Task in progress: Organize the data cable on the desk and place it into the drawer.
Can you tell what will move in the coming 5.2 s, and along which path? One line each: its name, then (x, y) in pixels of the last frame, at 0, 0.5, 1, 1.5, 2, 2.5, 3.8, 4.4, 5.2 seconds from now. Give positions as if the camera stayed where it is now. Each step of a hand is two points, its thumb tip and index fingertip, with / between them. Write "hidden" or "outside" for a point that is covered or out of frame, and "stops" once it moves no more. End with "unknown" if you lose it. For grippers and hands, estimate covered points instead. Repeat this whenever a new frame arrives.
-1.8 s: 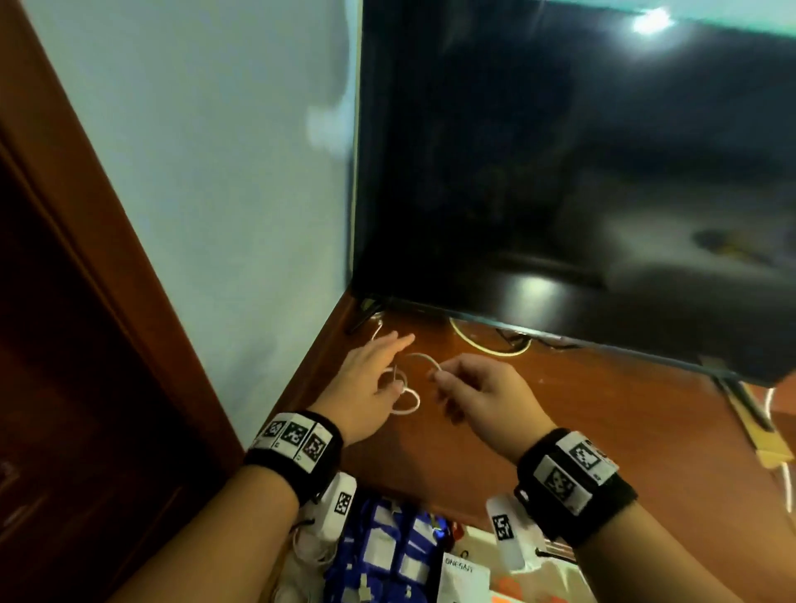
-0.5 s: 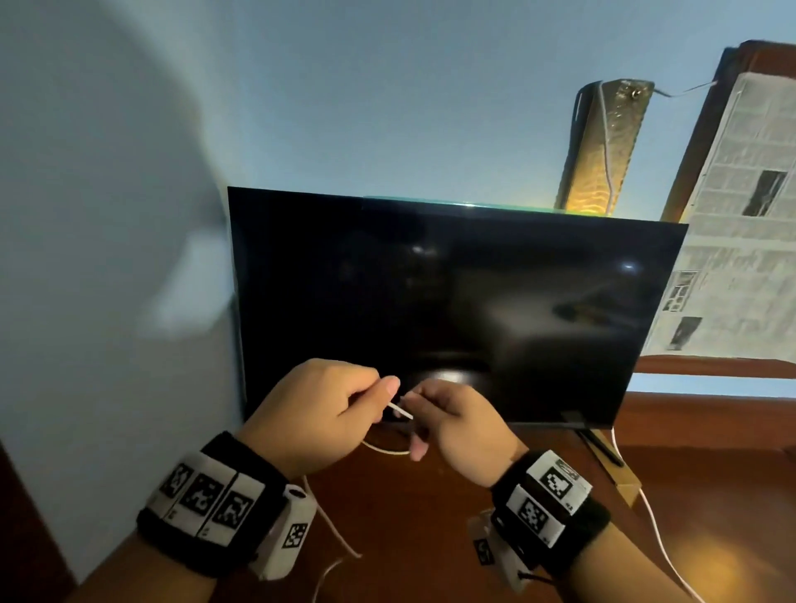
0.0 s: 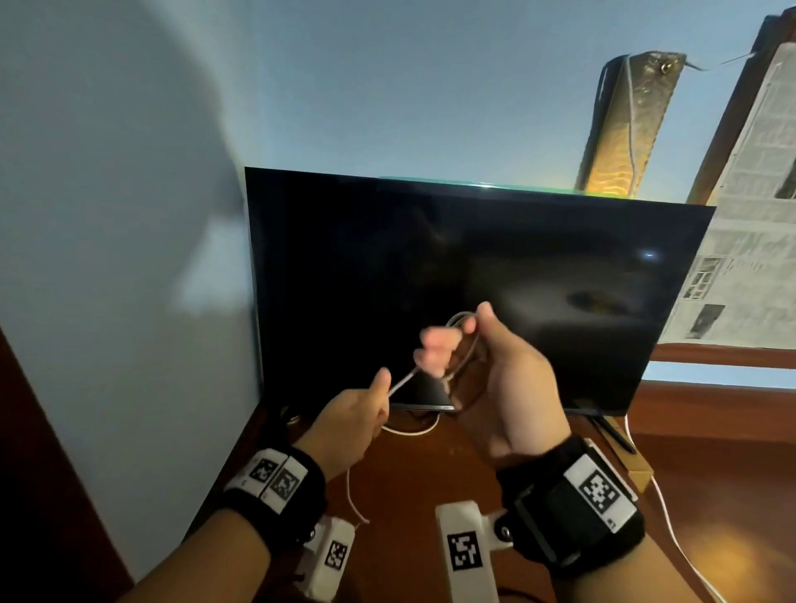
white data cable: (417, 369) (400, 408) (438, 395) (370, 413) (423, 395) (424, 397) (377, 461) (370, 467) (368, 464)
left hand: (392, 368)/(370, 422) (395, 347)/(363, 410) (407, 443)/(386, 506) (365, 365)/(336, 417) (399, 425)/(371, 491) (387, 409)/(374, 473) (360, 436)/(366, 432) (353, 427)/(374, 426) (343, 412)/(353, 416)
right hand: (475, 305)/(459, 331) (418, 413)/(418, 451) (471, 324)/(462, 338) (394, 404)/(389, 445) (415, 396)/(426, 401) (429, 368)/(410, 379) (386, 448)/(376, 452) (379, 445)/(368, 460) (380, 454)/(372, 437)

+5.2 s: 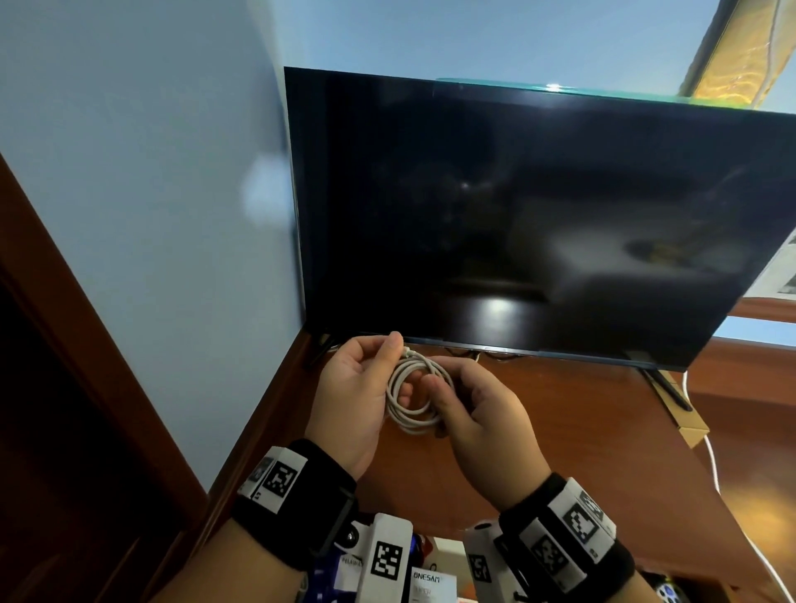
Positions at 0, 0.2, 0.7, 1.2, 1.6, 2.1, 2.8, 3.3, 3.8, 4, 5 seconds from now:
white data cable: (417, 392) (420, 397) (441, 392) (440, 408) (442, 402) (433, 394) (373, 430) (322, 505) (302, 544) (299, 542) (329, 452)
left hand: (392, 337)/(401, 343) (399, 343)/(394, 344) (431, 378)/(420, 380) (442, 395)/(451, 396) (434, 389)/(444, 379) (420, 361)/(427, 358) (345, 390)/(335, 369) (310, 499)/(301, 474) (289, 538)/(288, 510) (290, 538)/(282, 503) (321, 444)/(315, 408)
right hand: (430, 382)/(422, 365) (434, 390)/(432, 370) (449, 387)/(442, 372) (455, 392)/(442, 378) (452, 392)/(445, 377) (456, 387)/(444, 367) (393, 426)/(385, 410) (336, 496)/(329, 486) (317, 530)/(310, 532) (319, 521)/(308, 524) (363, 464)/(356, 449)

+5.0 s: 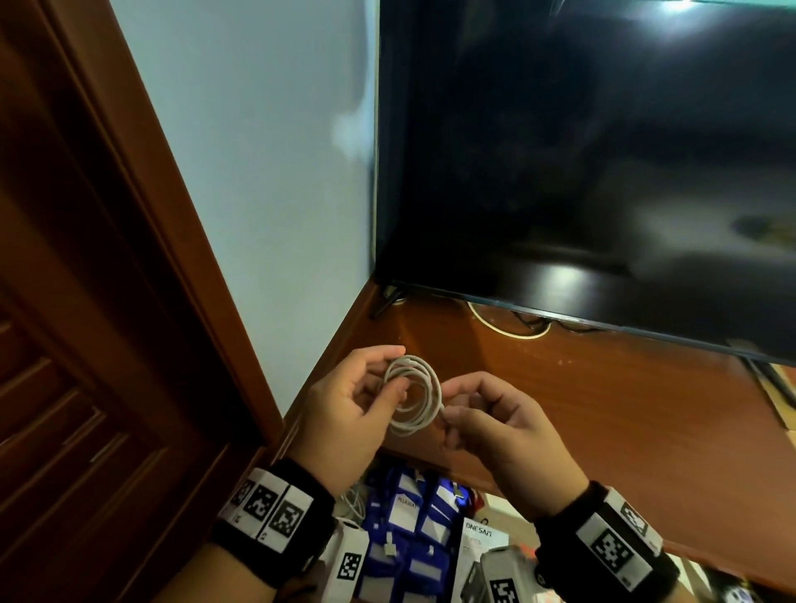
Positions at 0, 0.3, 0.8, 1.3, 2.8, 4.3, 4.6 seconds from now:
white data cable: (412, 394) (414, 388) (417, 396) (400, 403) (368, 463) (343, 498) (344, 498)
left hand: (402, 385)/(398, 350) (407, 377)/(404, 342) (433, 434)/(415, 360) (420, 427)/(403, 363) (366, 457)/(367, 427) (346, 539)/(330, 499) (348, 542)/(333, 493)
right hand: (448, 410)/(439, 395) (448, 426)/(442, 390) (441, 407)/(451, 397) (444, 418)/(432, 400) (378, 462)/(381, 449) (365, 476)/(365, 485) (360, 483)/(353, 468)

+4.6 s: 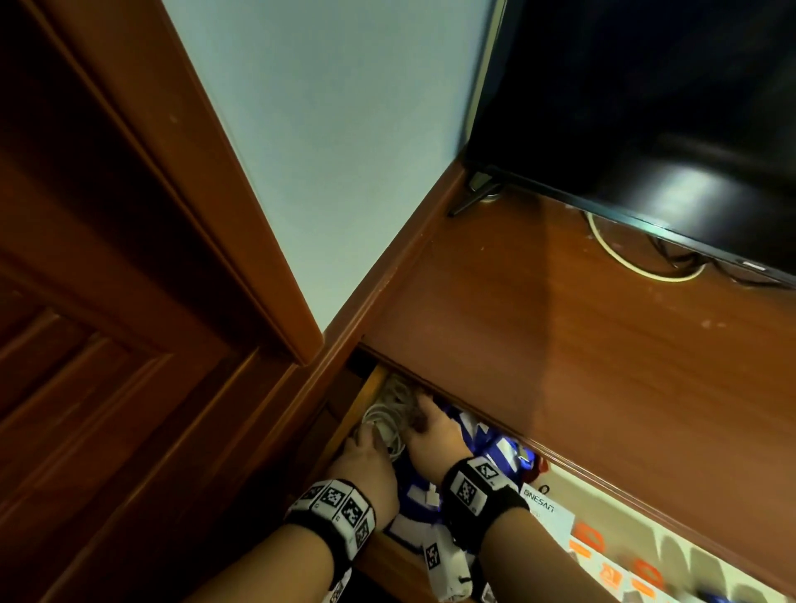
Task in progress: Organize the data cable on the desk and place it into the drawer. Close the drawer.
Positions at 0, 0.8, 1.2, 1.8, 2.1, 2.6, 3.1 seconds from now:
wooden drawer: (560, 535) (560, 535) (560, 535) outside (620, 582) (622, 539) (609, 508)
left hand: (383, 477)/(373, 419) (390, 469)/(385, 418) outside/(448, 489) (425, 602)/(445, 565) (452, 547)/(461, 499) (480, 481)/(504, 374) (480, 444)/(485, 383)
right hand: (405, 421)/(399, 401) outside/(529, 554) outside outside outside outside (709, 559)/(777, 528)

